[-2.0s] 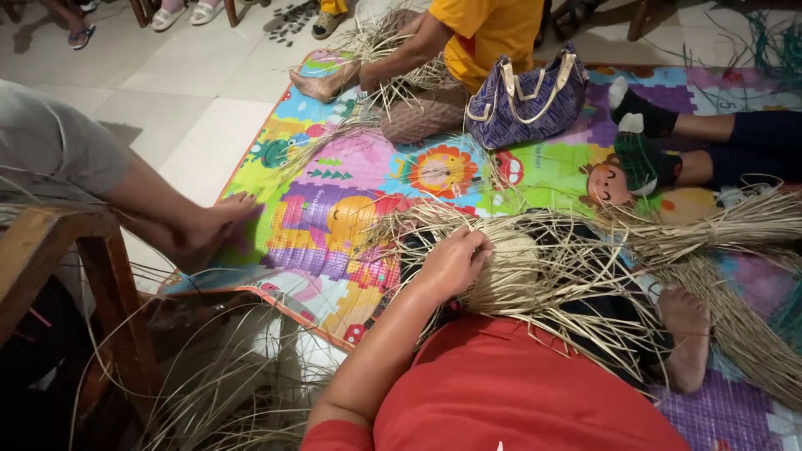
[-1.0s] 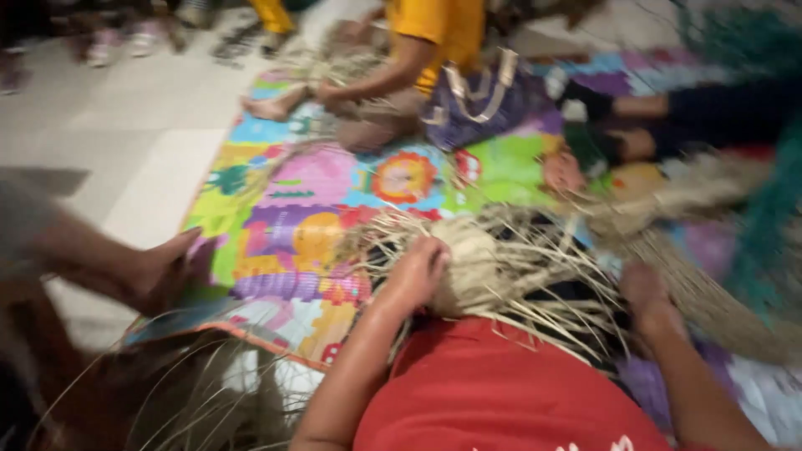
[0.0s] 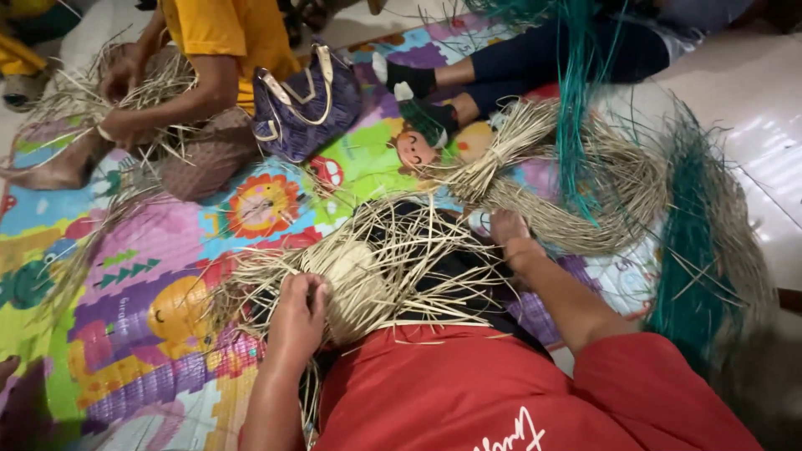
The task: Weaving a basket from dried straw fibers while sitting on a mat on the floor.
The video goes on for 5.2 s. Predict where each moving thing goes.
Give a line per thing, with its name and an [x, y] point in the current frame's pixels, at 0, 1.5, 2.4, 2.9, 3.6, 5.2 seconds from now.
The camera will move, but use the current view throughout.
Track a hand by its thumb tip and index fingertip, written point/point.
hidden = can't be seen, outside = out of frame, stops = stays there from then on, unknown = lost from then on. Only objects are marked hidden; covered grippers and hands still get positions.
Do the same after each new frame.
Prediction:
right hand: [492, 221]/[495, 213] [495, 223]/[501, 211] [494, 226]/[501, 205] [504, 229]/[504, 215] [513, 232]/[501, 210] [371, 246]/[375, 266]

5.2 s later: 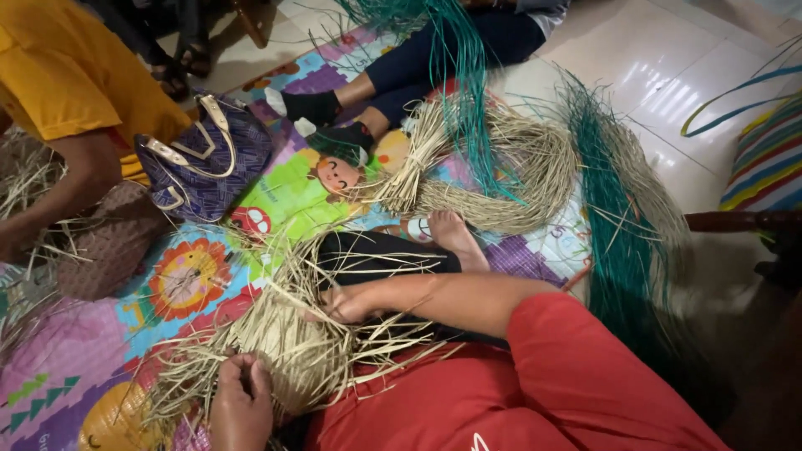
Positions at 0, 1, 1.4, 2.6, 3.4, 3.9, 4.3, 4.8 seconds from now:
left hand: [261, 370]/[255, 368] [271, 373]/[270, 366] [294, 369]/[285, 362] [301, 369]/[289, 374] [301, 379]/[288, 376] [299, 380]/[288, 380] [301, 373]/[288, 372] [299, 376]/[293, 369]
right hand: [312, 303]/[324, 320] [294, 330]/[297, 319] [308, 329]/[311, 303] [390, 238]/[386, 227] [296, 382]/[296, 368] [341, 369]/[342, 364] [301, 371]/[303, 358] [287, 360]/[293, 348]

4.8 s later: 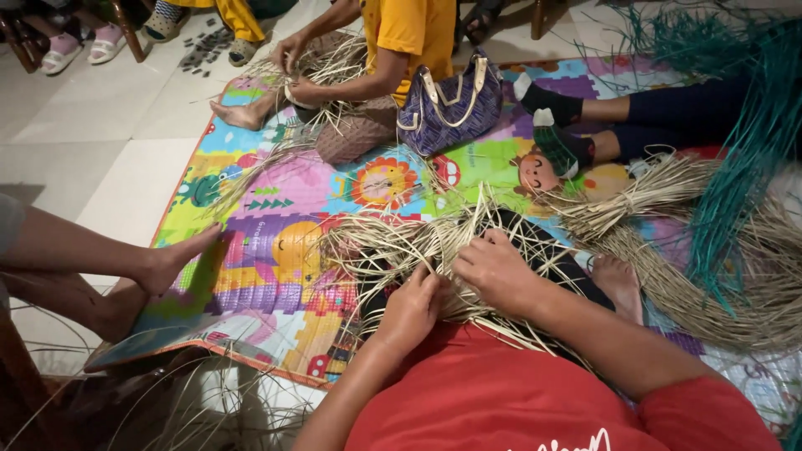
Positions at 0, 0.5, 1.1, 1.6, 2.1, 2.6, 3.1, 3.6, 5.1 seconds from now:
left hand: [441, 293]/[441, 285] [440, 290]/[444, 282] [445, 288]/[444, 278] [445, 285]/[437, 273] [456, 287]/[448, 281] stops
right hand: [450, 273]/[459, 268] [432, 252]/[437, 249] [408, 245]/[409, 242] [393, 250]/[390, 240] [456, 253]/[452, 245] [478, 287]/[471, 280] [471, 293]/[468, 289] stops

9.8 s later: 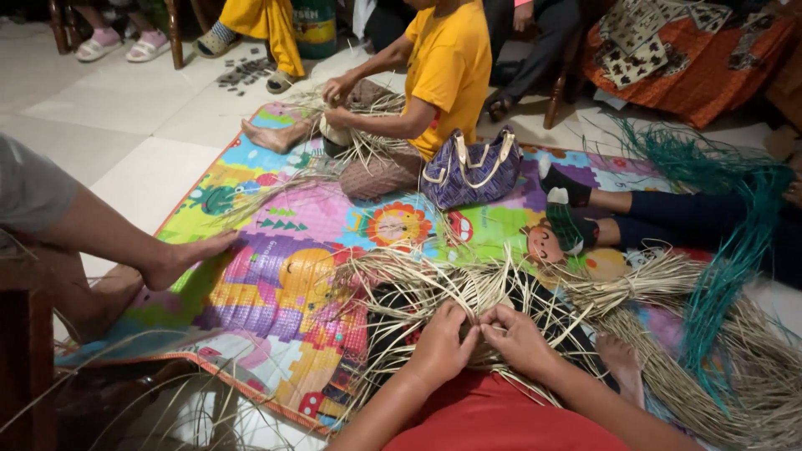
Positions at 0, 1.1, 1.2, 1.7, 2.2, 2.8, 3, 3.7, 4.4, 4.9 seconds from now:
right hand: [485, 329]/[484, 330] [476, 325]/[476, 326] [476, 325]/[477, 325] [500, 308]/[498, 308] [548, 288]/[545, 289] [609, 299]/[610, 302] [626, 301]/[628, 305] [663, 272]/[668, 279] [530, 296]/[535, 285] [472, 328]/[469, 313]

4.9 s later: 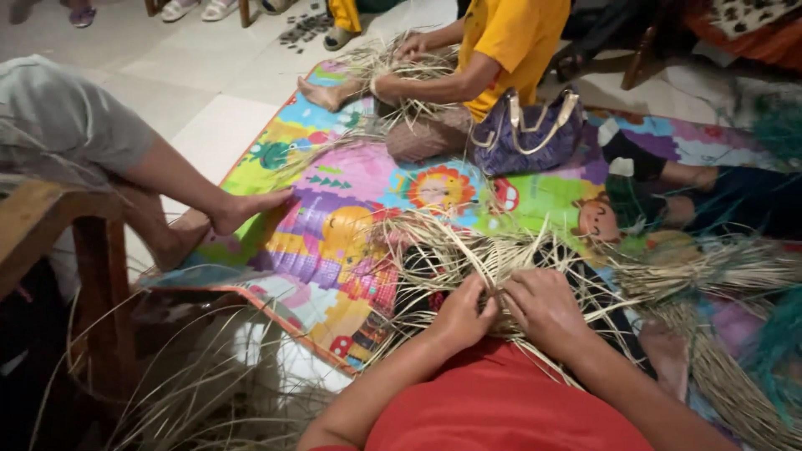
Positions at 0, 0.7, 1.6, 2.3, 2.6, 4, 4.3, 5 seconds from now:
partly woven straw basket: [508, 286] [512, 282] [499, 267] stops
small clear plastic packet: hidden hidden hidden hidden [520, 91] [402, 270] [435, 279] [534, 256]
left hand: [493, 303]/[491, 287] [490, 303]/[489, 296] [394, 303]/[396, 294] [357, 301]/[359, 294] [350, 292]/[350, 287] [401, 285]/[398, 269] [376, 261]/[370, 249] [368, 321]/[355, 320]
right hand: [501, 300]/[499, 284] [507, 278]/[512, 262] unknown

